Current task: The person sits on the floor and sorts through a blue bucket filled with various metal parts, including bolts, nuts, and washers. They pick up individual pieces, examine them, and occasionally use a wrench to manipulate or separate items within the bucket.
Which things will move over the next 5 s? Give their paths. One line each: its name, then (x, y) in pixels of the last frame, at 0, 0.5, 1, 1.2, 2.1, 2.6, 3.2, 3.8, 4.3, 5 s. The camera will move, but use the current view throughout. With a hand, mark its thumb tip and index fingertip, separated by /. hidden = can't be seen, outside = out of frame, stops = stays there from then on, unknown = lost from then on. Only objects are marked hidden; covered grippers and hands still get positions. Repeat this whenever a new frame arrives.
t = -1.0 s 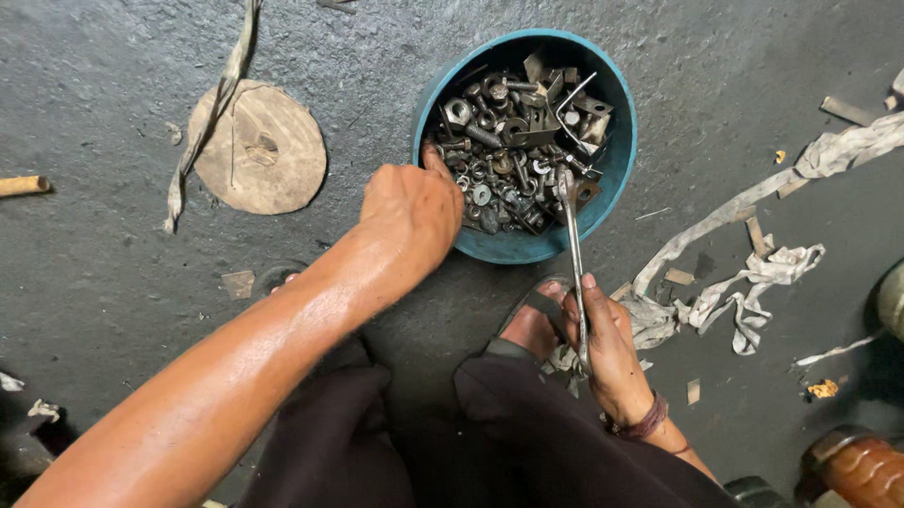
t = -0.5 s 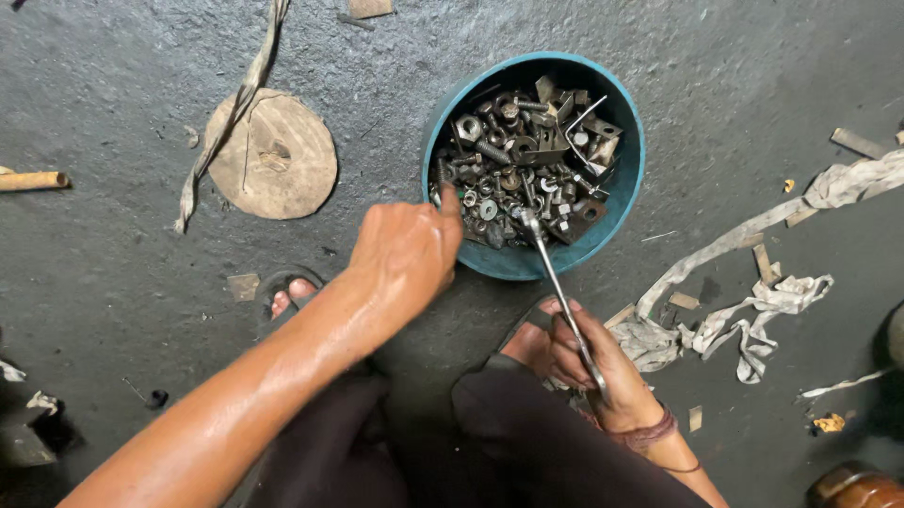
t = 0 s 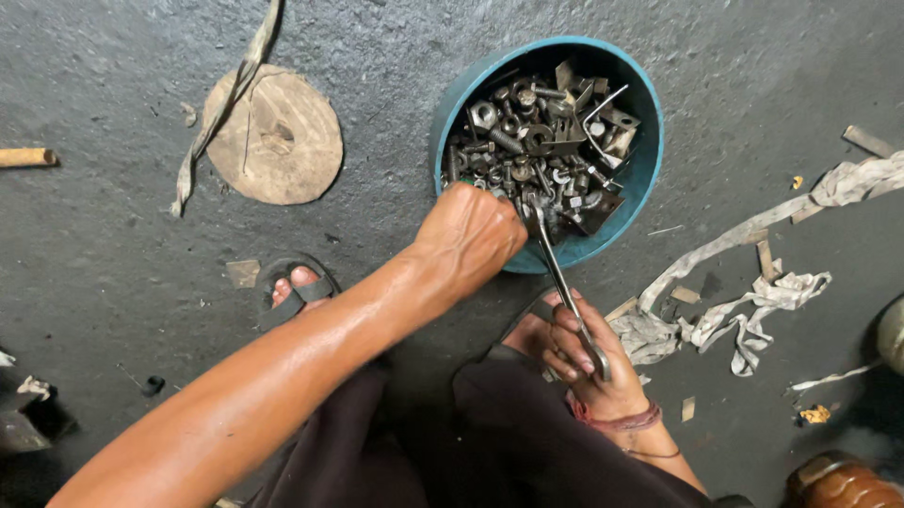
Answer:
steel wrench: (562, 289) (567, 293) (577, 294) (584, 260) (546, 194) (540, 252) (524, 171) (612, 216) (522, 205) (593, 243)
left hand: (497, 236)/(488, 245) (503, 217)/(503, 217) (409, 234)/(406, 220) (399, 235)/(395, 222) (432, 256)/(420, 255) (431, 250)/(418, 253) (443, 254)/(435, 246) (446, 234)/(442, 222) (457, 267)/(450, 259) (442, 261)/(434, 255)
right hand: (580, 303)/(552, 304) (584, 307)/(555, 303) (598, 343)/(587, 353) (613, 300)/(629, 307) (587, 232)/(633, 243) (604, 263)/(592, 249) (596, 193)/(598, 200) (659, 259)/(684, 273) (570, 227)/(590, 236) (632, 288)/(666, 298)

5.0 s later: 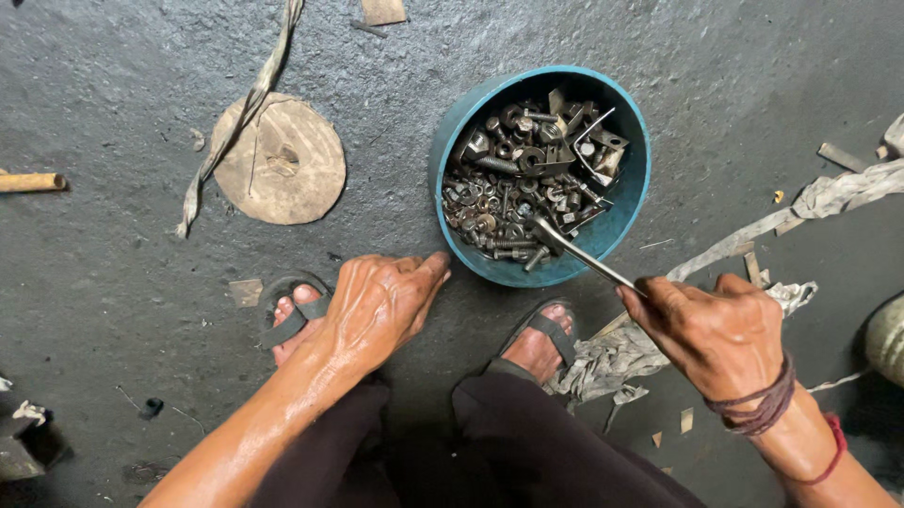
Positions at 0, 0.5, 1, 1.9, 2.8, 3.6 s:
steel wrench: (586, 258) (511, 236) (523, 133) (521, 147) (565, 294) (548, 307)
left hand: (442, 278)/(433, 272) (451, 262)/(443, 254) (462, 261)/(452, 260) (500, 182)/(493, 185) (476, 286)/(475, 266) (488, 302)/(479, 294)
right hand: (625, 300)/(658, 310) (582, 253)/(585, 263) (601, 151)/(600, 168) (552, 175)/(577, 171) (598, 325)/(607, 320) (587, 329)/(592, 325)

